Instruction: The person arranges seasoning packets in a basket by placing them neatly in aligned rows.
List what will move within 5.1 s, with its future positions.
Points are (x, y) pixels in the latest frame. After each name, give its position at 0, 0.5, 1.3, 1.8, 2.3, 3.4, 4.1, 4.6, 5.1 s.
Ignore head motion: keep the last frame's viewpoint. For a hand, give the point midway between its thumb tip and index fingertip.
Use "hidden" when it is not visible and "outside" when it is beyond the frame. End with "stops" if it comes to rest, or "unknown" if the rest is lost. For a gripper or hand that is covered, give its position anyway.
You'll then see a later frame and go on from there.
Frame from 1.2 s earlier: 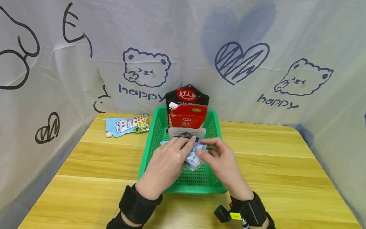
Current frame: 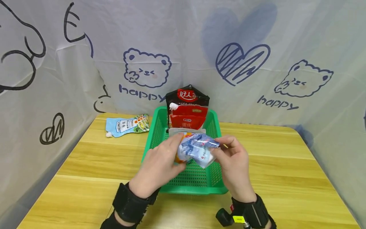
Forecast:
light blue salt pouch with orange band: (190, 148) (183, 147) (189, 162) (190, 157) (190, 155) (182, 150) (181, 152) (183, 155) (182, 157)
left hand: (184, 147) (172, 143) (181, 149) (179, 144) (170, 129) (176, 133) (178, 136) (178, 139) (176, 141)
right hand: (210, 143) (199, 146) (192, 149) (197, 144) (199, 142) (216, 137) (218, 140) stops

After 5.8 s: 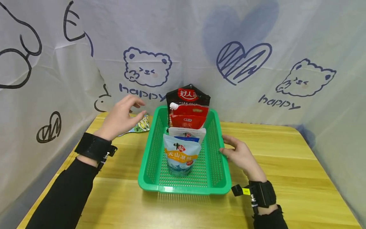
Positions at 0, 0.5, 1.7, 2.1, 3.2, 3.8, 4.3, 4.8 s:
blue Heinz salad dressing pouch: (134, 127) (130, 123) (126, 130) (122, 133) (129, 127) (151, 136) (162, 144) (168, 149)
left hand: (146, 110) (138, 122) (135, 128) (129, 130) (134, 123) (149, 132) (163, 137) (174, 144)
right hand: (218, 140) (219, 140) (219, 141) (218, 140) (219, 140) (219, 141) (220, 133) (203, 141)

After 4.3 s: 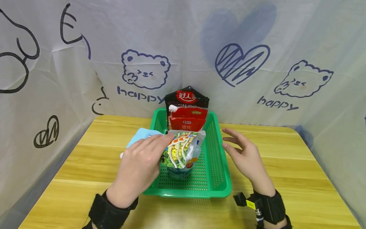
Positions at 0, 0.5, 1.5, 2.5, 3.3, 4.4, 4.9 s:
blue Heinz salad dressing pouch: (163, 147) (169, 153) (175, 155) (177, 152) (175, 159) (185, 170) (183, 172)
left hand: (163, 140) (174, 147) (182, 152) (157, 132) (160, 138) (185, 158) (183, 159)
right hand: (220, 135) (203, 143) (196, 150) (199, 147) (189, 155) (191, 158) (194, 158)

